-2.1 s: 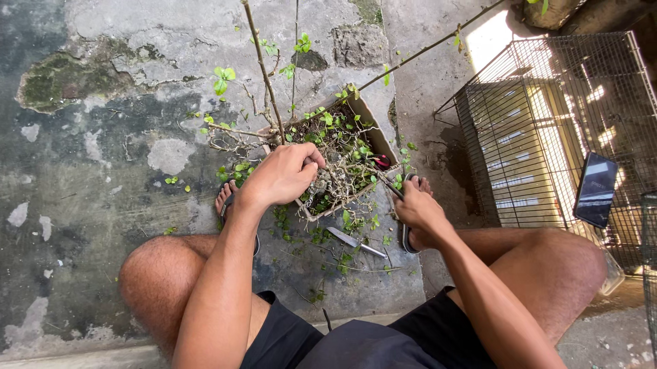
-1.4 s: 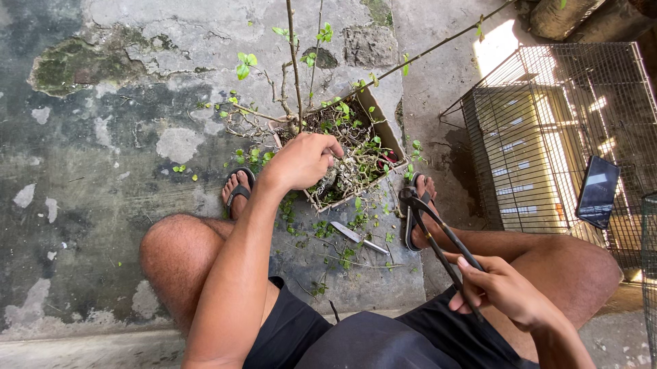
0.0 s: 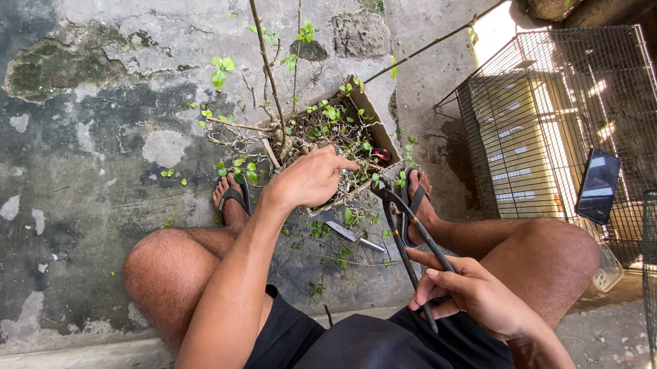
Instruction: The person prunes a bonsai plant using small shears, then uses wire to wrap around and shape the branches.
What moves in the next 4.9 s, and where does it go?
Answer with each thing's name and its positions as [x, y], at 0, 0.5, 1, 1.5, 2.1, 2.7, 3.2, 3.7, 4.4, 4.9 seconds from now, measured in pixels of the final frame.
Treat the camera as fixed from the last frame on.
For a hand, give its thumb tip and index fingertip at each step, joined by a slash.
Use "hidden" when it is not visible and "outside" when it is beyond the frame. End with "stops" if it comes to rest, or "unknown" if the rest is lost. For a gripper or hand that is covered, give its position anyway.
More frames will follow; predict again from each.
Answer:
long black bonsai cutters: [408, 241] [412, 250] [429, 200] [382, 153] [382, 149] [299, 198] stops
left hand: [330, 175]/[354, 168] [324, 172]/[351, 165] [304, 156]/[313, 148] [304, 181]/[303, 166] [307, 198]/[315, 199] [308, 204]/[308, 206] [306, 208]/[306, 211] [280, 177]/[271, 169] [309, 205]/[308, 195] [330, 193]/[333, 198]
right hand: [429, 267]/[405, 251] [443, 283]/[418, 260] [449, 227]/[436, 216] [395, 174]/[392, 160] [388, 158]/[397, 143] [379, 145]/[384, 143] [379, 134]/[381, 135] [378, 160]/[383, 164] [378, 146]/[374, 145] [376, 139]/[376, 139]

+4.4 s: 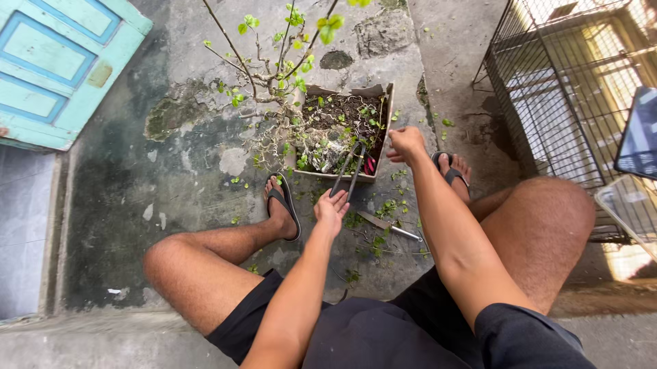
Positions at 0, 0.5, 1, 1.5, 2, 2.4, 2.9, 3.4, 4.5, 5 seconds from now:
bonsai plant in square pot: [337, 131] [334, 142] [329, 145] [327, 147] [340, 143] [342, 144] [339, 148] [328, 151] [330, 136] [331, 139]
left hand: [328, 195]/[331, 187] [348, 183]/[358, 189] [364, 190]/[368, 188] [361, 194]/[362, 196] [349, 205]/[350, 205] [348, 207]/[349, 209] [351, 200]/[350, 209] [346, 205]/[350, 206] [325, 190]/[324, 194] [320, 194]/[325, 196]
right hand: [391, 133]/[392, 134] [382, 126]/[385, 126] [377, 140]/[380, 148] [380, 145]/[387, 154] [379, 159]/[379, 169] [390, 146]/[402, 130] [387, 147]/[398, 141] [385, 145]/[394, 135] [391, 156]/[407, 150] [382, 145]/[389, 137]

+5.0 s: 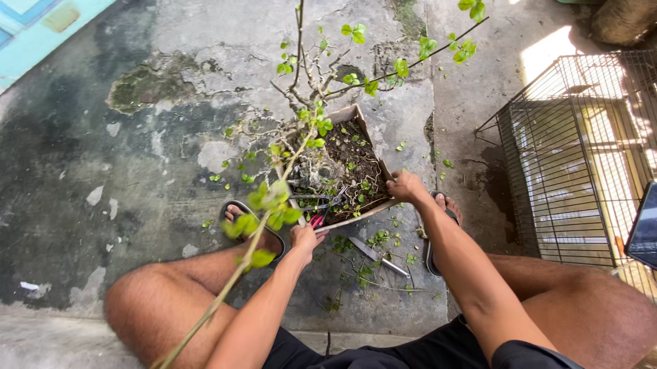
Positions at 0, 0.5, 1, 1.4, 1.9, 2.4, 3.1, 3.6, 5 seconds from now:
bonsai plant in square pot: [337, 169] [328, 170] [318, 177] stops
left hand: [310, 222]/[314, 223] [298, 221]/[301, 226] [281, 241]/[275, 254] [288, 210]/[287, 219] [267, 128]/[268, 128] [258, 98]/[266, 108] [254, 86]/[266, 100] [244, 73]/[281, 108] [265, 68]/[248, 54]
right hand: [386, 182]/[392, 173] [387, 195]/[389, 201] [398, 196]/[406, 210] [415, 223]/[411, 220] [380, 230]/[384, 225] [368, 226]/[375, 225] [314, 136]/[316, 143] [317, 144]/[316, 149] [310, 134]/[314, 128]

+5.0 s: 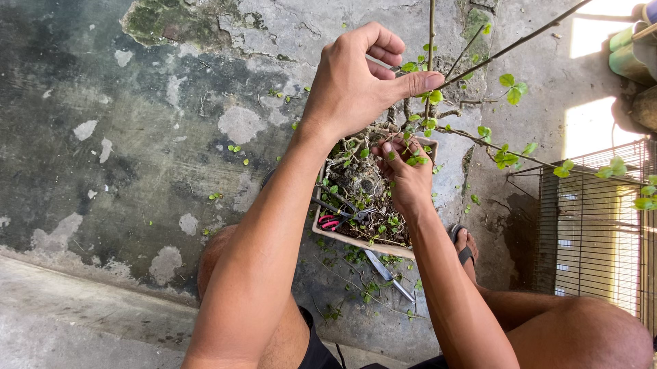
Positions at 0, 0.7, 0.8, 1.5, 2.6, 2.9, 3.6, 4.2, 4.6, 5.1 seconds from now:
bonsai plant in square pot: [375, 184] [375, 184] [375, 184] [375, 184] [372, 177] [379, 185] [403, 197] [395, 195] [398, 193] [406, 199]
left hand: [438, 87]/[397, 55] [438, 90]/[397, 55] [439, 93]/[399, 56] [428, 102]/[413, 87] [319, 202]/[311, 201] [330, 222]/[322, 217] [302, 195]/[299, 168] [335, 179]/[337, 169] [333, 191]/[327, 178] [317, 207]/[311, 194]
right hand: [387, 146]/[391, 141] [394, 147]/[397, 132] [398, 143]/[397, 135] [417, 229]/[448, 241] [390, 233]/[378, 235] [408, 233]/[399, 236] [426, 233]/[423, 237] [414, 240]/[420, 238] [428, 230]/[437, 220] [456, 210]/[473, 206]

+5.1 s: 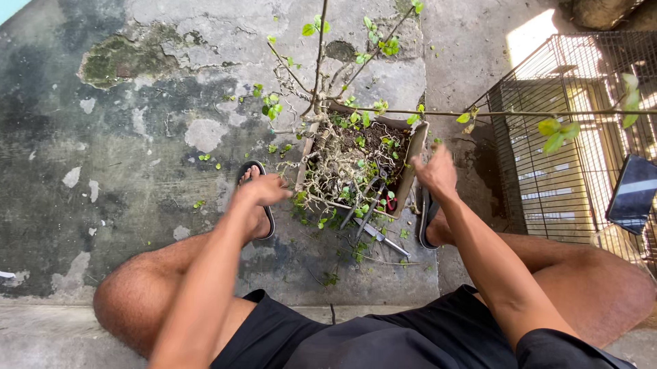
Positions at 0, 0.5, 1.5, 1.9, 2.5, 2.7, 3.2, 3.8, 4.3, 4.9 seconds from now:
thin bent piece of wire: hidden hidden [393, 153] [425, 153] [405, 150] [414, 164] [428, 160] [415, 176] [411, 192] [416, 176]
left hand: [286, 194]/[278, 183] [270, 170]/[274, 168] [326, 152]/[338, 138] [346, 148]/[341, 141] [393, 158]/[395, 161] [398, 171]/[398, 175] [409, 162]/[411, 168] [400, 168]/[394, 166] [398, 185]/[392, 179] [404, 166]/[396, 165]
right hand: [415, 159]/[431, 151] [384, 164]/[371, 158] [406, 152]/[404, 153] [438, 157]/[437, 157] [420, 160]/[417, 149] [441, 167]/[428, 157] [445, 161]/[445, 166] [435, 177]/[433, 197] [420, 198]/[428, 199] [427, 191]/[431, 209]

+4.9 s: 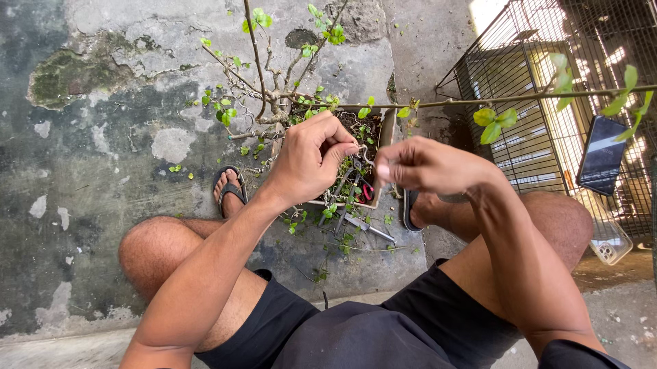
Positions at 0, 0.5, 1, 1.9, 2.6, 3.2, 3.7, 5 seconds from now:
thin bent piece of wire: [366, 156] [376, 186] [388, 186] [392, 163] [390, 152] [380, 163] [389, 179] [374, 171]
left hand: [353, 147]/[346, 148] [365, 182]/[357, 180] [379, 192]/[368, 194] [370, 182]/[364, 181] [360, 157]/[359, 155] [353, 155]/[353, 169] [372, 195]/[371, 194] [357, 156]/[357, 165]
right hand: [379, 169]/[387, 186] [392, 192]/[412, 210] [391, 170]/[390, 183] [408, 136]/[413, 157] [417, 149]/[425, 170] [406, 168]/[408, 175] [386, 153]/[392, 161] [389, 200]/[388, 188]

